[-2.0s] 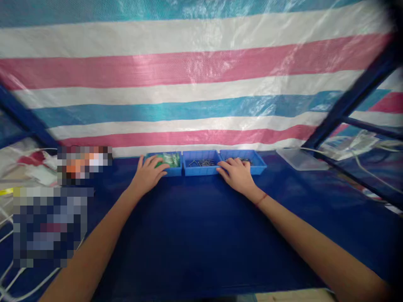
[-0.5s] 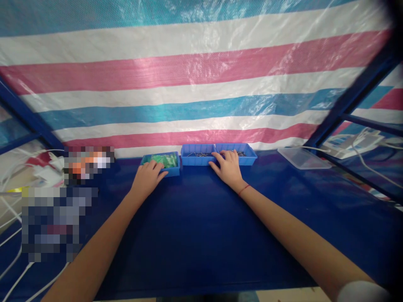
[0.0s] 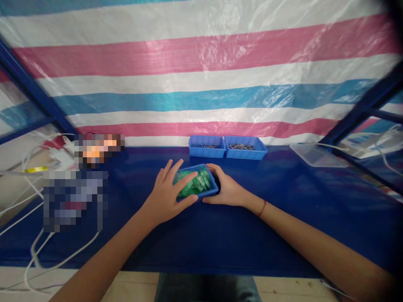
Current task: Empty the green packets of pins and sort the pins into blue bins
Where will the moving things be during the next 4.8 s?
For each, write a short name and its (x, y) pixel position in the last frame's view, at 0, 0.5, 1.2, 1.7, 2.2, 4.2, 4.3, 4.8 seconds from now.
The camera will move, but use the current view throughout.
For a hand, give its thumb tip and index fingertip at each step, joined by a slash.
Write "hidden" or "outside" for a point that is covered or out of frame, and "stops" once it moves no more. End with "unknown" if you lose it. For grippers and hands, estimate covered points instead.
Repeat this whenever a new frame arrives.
blue plastic bin: (196, 183) (226, 171) (243, 131) (160, 151) (168, 148) stops
blue plastic bin: (207, 147) (207, 147) (207, 147) (205, 145) (203, 147) (264, 163) (258, 167) (235, 170)
bunch of green pin packets: (195, 182) (204, 176) (221, 202) (221, 202) (221, 202) (216, 198) (215, 197) (213, 195)
bunch of long metal pins: (207, 146) (207, 146) (207, 146) (199, 144) (197, 146) (247, 174) (237, 180) (226, 179)
left hand: (194, 197)/(196, 175) (219, 188)/(202, 154) (229, 185)/(224, 152) (156, 162)/(163, 157) (166, 156)/(172, 151) (219, 206)/(221, 196) (217, 200)/(217, 196) (200, 180)/(206, 181)
right hand: (205, 201)/(205, 165) (224, 181)/(221, 153) (234, 155)/(246, 109) (203, 157)/(202, 144) (203, 153)/(200, 151) (271, 171)/(270, 141) (266, 177)/(265, 143) (239, 187)/(227, 149)

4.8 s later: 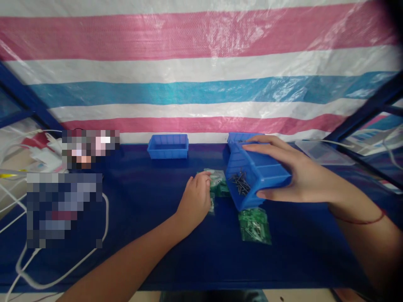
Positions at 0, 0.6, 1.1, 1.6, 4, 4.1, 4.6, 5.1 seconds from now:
blue plastic bin: (255, 174) (242, 161) (228, 132) (209, 141) stops
blue plastic bin: (242, 140) (242, 140) (242, 140) (242, 140) (242, 140) (242, 140) (250, 143) (291, 156)
bunch of long metal pins: (241, 183) (223, 198) stops
bunch of silver metal pins: (249, 143) (249, 143) (249, 143) (249, 143) (249, 143) (249, 143) (247, 143) (288, 157)
left hand: (208, 183)/(213, 183) (218, 191)/(222, 183) (182, 152)/(184, 142) (179, 153)/(181, 146) (196, 148)/(195, 144) (196, 149)/(195, 145) (199, 148)/(198, 137) (200, 246)/(203, 188)
right hand: (256, 192)/(244, 149) (243, 183)/(222, 145) (232, 143)/(237, 116) (215, 149)/(219, 142) (239, 201)/(232, 197) (233, 184)/(231, 183) (268, 141)/(269, 146) (323, 145)/(328, 150)

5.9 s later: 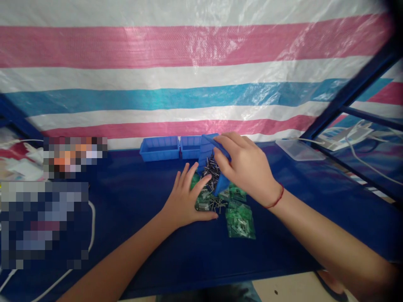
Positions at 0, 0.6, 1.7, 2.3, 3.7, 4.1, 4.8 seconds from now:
blue plastic bin: (215, 162) (212, 158) hidden (234, 144) (239, 143) stops
bunch of silver metal pins: (213, 174) (212, 181) (209, 186) (209, 186) (203, 179) (205, 179) (206, 183)
left hand: (217, 218)/(210, 178) (216, 198)/(217, 183) (201, 167)/(200, 154) (186, 152)/(185, 149) (197, 180)/(197, 172) (191, 173)/(198, 165) (202, 183)/(203, 170)

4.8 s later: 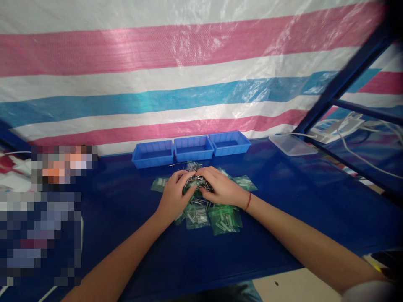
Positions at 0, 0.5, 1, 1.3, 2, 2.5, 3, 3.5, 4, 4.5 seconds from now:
bunch of silver metal pins: (197, 186) (199, 185) (200, 178) stops
green packet of pins: hidden hidden hidden (204, 178) (200, 187) (197, 186) (196, 187) (137, 153) (150, 154) (163, 155)
left hand: (194, 186)/(195, 173) (193, 187)/(190, 168) (195, 222)/(192, 184) (188, 199)/(189, 179) (190, 189)/(197, 189) (193, 180)/(196, 175) (194, 187)/(196, 176) (138, 148)/(129, 146) (165, 152)/(166, 146) (178, 213)/(174, 192)
right hand: (203, 190)/(194, 177) (206, 180)/(200, 171) (217, 211)/(211, 179) (208, 185)/(206, 176) (207, 176)/(204, 191) (208, 192)/(196, 186) (207, 190)/(198, 189) (157, 232)/(156, 227) (178, 208)/(179, 211) (196, 185)/(193, 182)

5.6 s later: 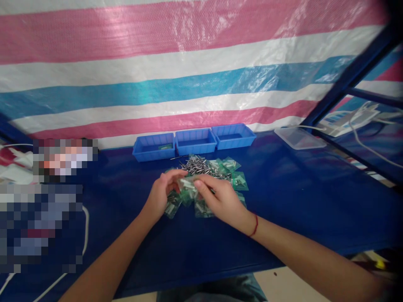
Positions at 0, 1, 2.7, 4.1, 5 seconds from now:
green packet of pins: (188, 187) (183, 182) (150, 149) stops
green packet of pins: (230, 164) (230, 164) hidden (193, 167) (173, 141)
left hand: (171, 172)/(186, 177) (186, 177)/(186, 180) (184, 156)/(182, 147) (189, 169)/(189, 165) (169, 144)/(162, 135)
right hand: (195, 187)/(192, 196) (203, 188)/(196, 184) unknown

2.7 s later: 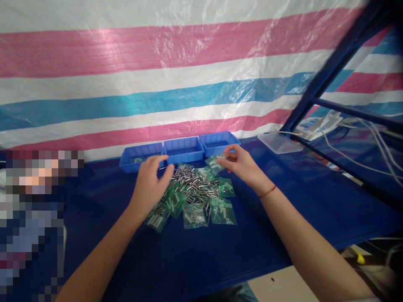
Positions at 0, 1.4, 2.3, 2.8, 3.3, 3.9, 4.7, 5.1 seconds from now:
green packet of pins: hidden (180, 179) (160, 153) (152, 156) (144, 160) (144, 160) (144, 160) hidden
green packet of pins: (226, 188) (226, 188) (226, 188) (226, 189) (210, 175) (188, 194) (184, 190) (137, 150)
left hand: (172, 167)/(170, 158) (177, 180)/(176, 176) (157, 155)/(150, 147) (155, 153)/(153, 147) (188, 191)/(189, 181) (183, 195)/(190, 194) (186, 193)/(190, 189) (137, 146)/(139, 150)

